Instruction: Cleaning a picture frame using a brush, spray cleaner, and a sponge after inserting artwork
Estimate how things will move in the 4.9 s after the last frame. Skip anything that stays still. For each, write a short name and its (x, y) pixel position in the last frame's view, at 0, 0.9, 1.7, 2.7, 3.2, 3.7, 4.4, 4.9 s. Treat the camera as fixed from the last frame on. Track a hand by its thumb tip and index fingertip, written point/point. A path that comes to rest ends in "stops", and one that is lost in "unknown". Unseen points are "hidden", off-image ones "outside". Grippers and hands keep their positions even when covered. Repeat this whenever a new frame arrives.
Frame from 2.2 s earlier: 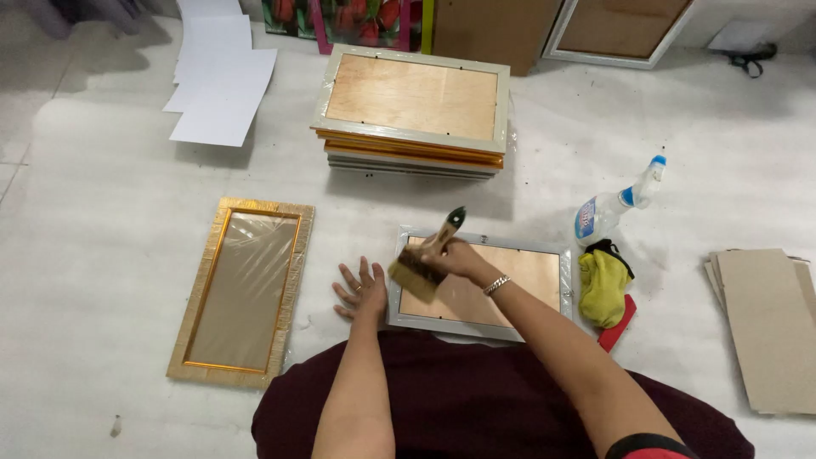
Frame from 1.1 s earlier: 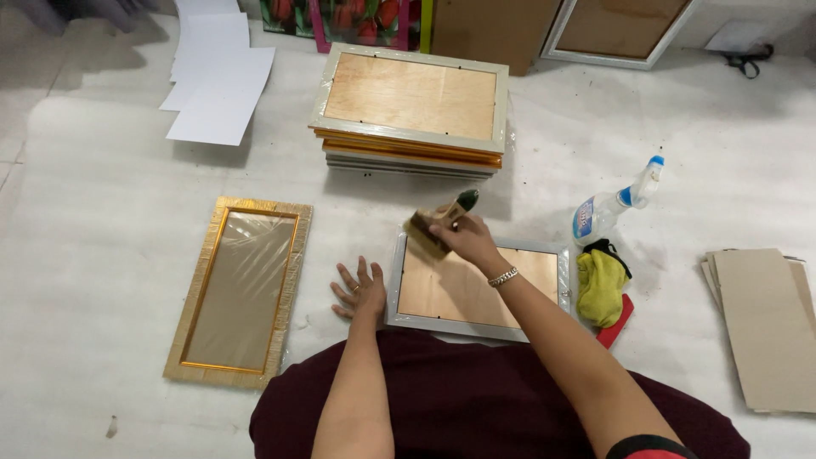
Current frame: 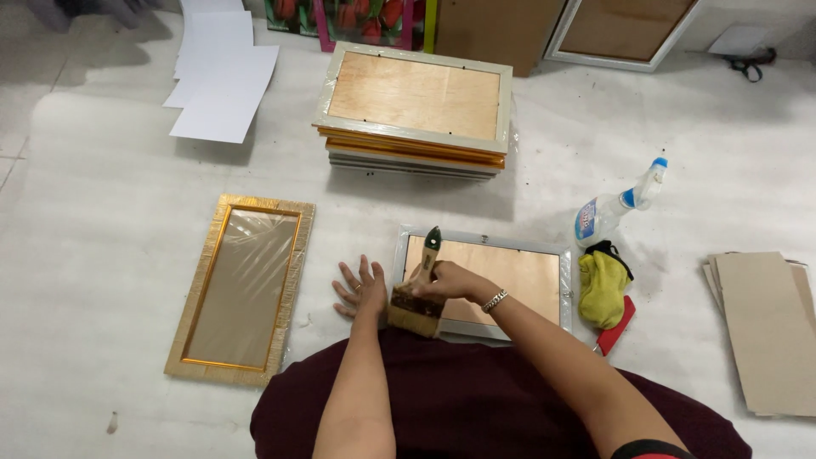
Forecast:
wide paintbrush with green-tipped wooden handle: (421, 291) (468, 265) (523, 235) (533, 266) (552, 257) (557, 250) (569, 231) (543, 298)
left hand: (373, 262)/(360, 259) (378, 262)/(360, 259) (409, 279)/(361, 257) (410, 279)/(360, 255) unknown
right hand: (412, 294)/(416, 286) (461, 270)/(464, 259) (511, 240)/(522, 230) (524, 274)/(525, 257) (545, 266)/(556, 261) (551, 258)/(553, 242) (549, 235)/(562, 230) (556, 306)/(554, 293)

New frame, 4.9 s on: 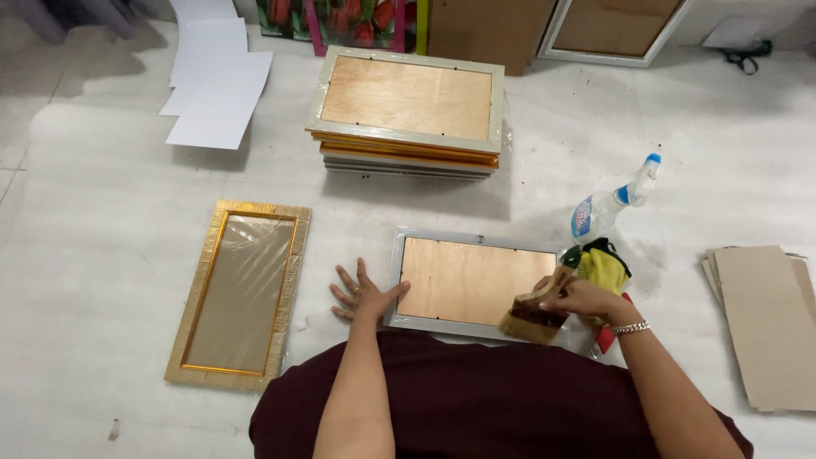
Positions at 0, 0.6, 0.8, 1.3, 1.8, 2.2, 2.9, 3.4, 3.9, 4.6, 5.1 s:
wide paintbrush with green-tipped wooden handle: (543, 301) (551, 299) (555, 291) (516, 301) (550, 244) (498, 304) (529, 261) (513, 283) (506, 265) (514, 226) (477, 284)
right hand: (556, 309)/(555, 296) (549, 310)/(549, 298) (548, 298)/(562, 292) (514, 314)/(509, 297) (546, 248)/(551, 234) (494, 306)/(492, 295) (522, 267)/(527, 251) (509, 286)/(512, 272) (496, 271)/(503, 257) (503, 230)/(510, 219) (474, 288)/(476, 272)

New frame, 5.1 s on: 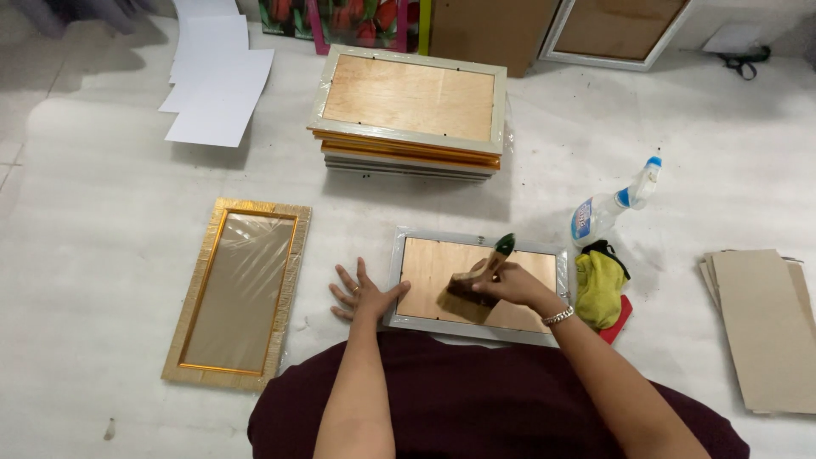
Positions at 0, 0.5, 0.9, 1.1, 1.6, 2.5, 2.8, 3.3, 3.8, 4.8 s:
wide paintbrush with green-tipped wooden handle: (476, 284) (475, 260) (457, 285) (488, 234) (439, 299) (439, 285) (482, 230) (438, 301) (475, 241) (451, 287)
left hand: (408, 282)/(359, 259) (408, 283)/(358, 259) (409, 282)/(359, 258) (408, 281)/(358, 258) (408, 282)/(358, 259) (408, 281)/(358, 258) (401, 274)/(357, 260) (386, 264)/(357, 261) stops
right hand: (473, 288)/(475, 273) (467, 265)/(474, 248) (454, 288)/(453, 274) (474, 238)/(490, 232) (438, 304)/(437, 288) (436, 288)/(442, 280) (467, 231)/(485, 231) (438, 300)/(435, 291) (462, 246)/(472, 233) (448, 290)/(451, 277)

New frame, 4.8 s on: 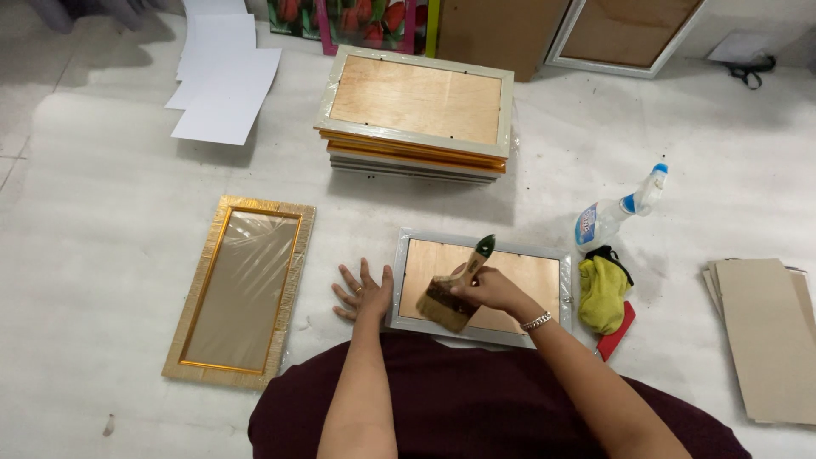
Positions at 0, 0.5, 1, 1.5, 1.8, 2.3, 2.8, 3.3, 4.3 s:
wide paintbrush with green-tipped wooden handle: (455, 289) (466, 260) (443, 299) (448, 270) (433, 282) (420, 299) (424, 230) (552, 257) (441, 267)
right hand: (452, 293)/(455, 279) (456, 263)/(465, 251) (441, 302)/(441, 292) (434, 273)/(443, 262) (431, 286)/(436, 278) (415, 302)/(417, 291) (412, 234)/(419, 205) (546, 258)/(553, 243) (429, 268)/(436, 248)

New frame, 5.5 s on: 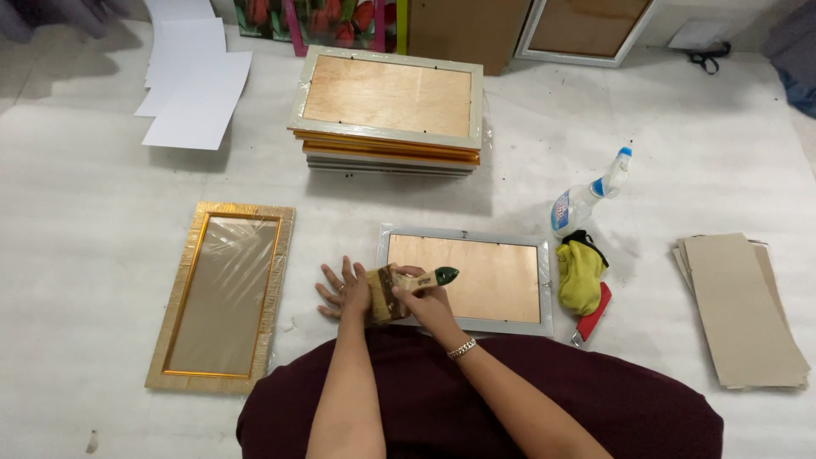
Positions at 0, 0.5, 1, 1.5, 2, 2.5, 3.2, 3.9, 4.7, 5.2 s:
wide paintbrush with green-tipped wooden handle: (403, 288) (546, 295) (535, 227) (515, 194) (505, 204) stops
red utility knife: (592, 315) (592, 315) (592, 315) (592, 315) (592, 315) (592, 315) (592, 315) (592, 315) (625, 308) (501, 314)
left hand: (356, 264)/(343, 260) (363, 263)/(343, 260) (373, 271)/(353, 269) (388, 283)/(372, 275) (389, 289)/(373, 275) (387, 290)/(372, 285) (375, 294)/(361, 289) (379, 304)/(359, 297) (376, 294)/(357, 287) (468, 324)/(472, 323)
right hand: (387, 292)/(392, 272) (534, 299)/(540, 279) (523, 226)/(523, 213) (504, 193)/(502, 189) (508, 227)/(511, 213) (544, 307)/(554, 303) (526, 316)/(538, 304) (530, 315)/(542, 306) (608, 309)/(627, 306) (508, 303)/(499, 290)

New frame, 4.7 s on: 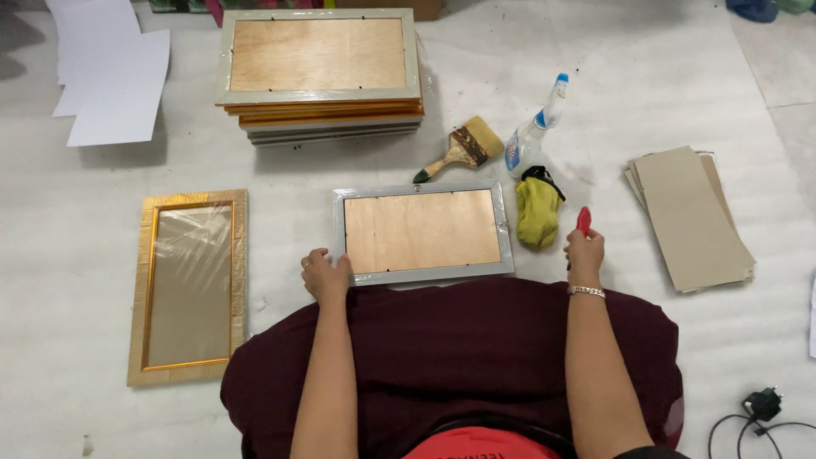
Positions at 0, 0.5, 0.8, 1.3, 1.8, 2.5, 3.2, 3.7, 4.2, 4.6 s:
red utility knife: (581, 232) (461, 255) (457, 258) (450, 266) (436, 278) (486, 234) (482, 249) (492, 258) (496, 259) (506, 251)
left hand: (346, 257)/(326, 254) (436, 271)/(441, 269) (436, 280)/(436, 268) (425, 278)/(428, 268) (424, 277)/(427, 270) (418, 270)/(418, 265) (418, 281)/(413, 270) stops
right hand: (570, 236)/(587, 231) (472, 245)/(462, 234) (458, 251)/(460, 247) (463, 261)/(466, 247) (452, 276)/(459, 278) (489, 237)/(495, 233) (487, 255)/(490, 243) (502, 264)/(500, 257) (497, 240)/(500, 240) (509, 236)/(503, 239)

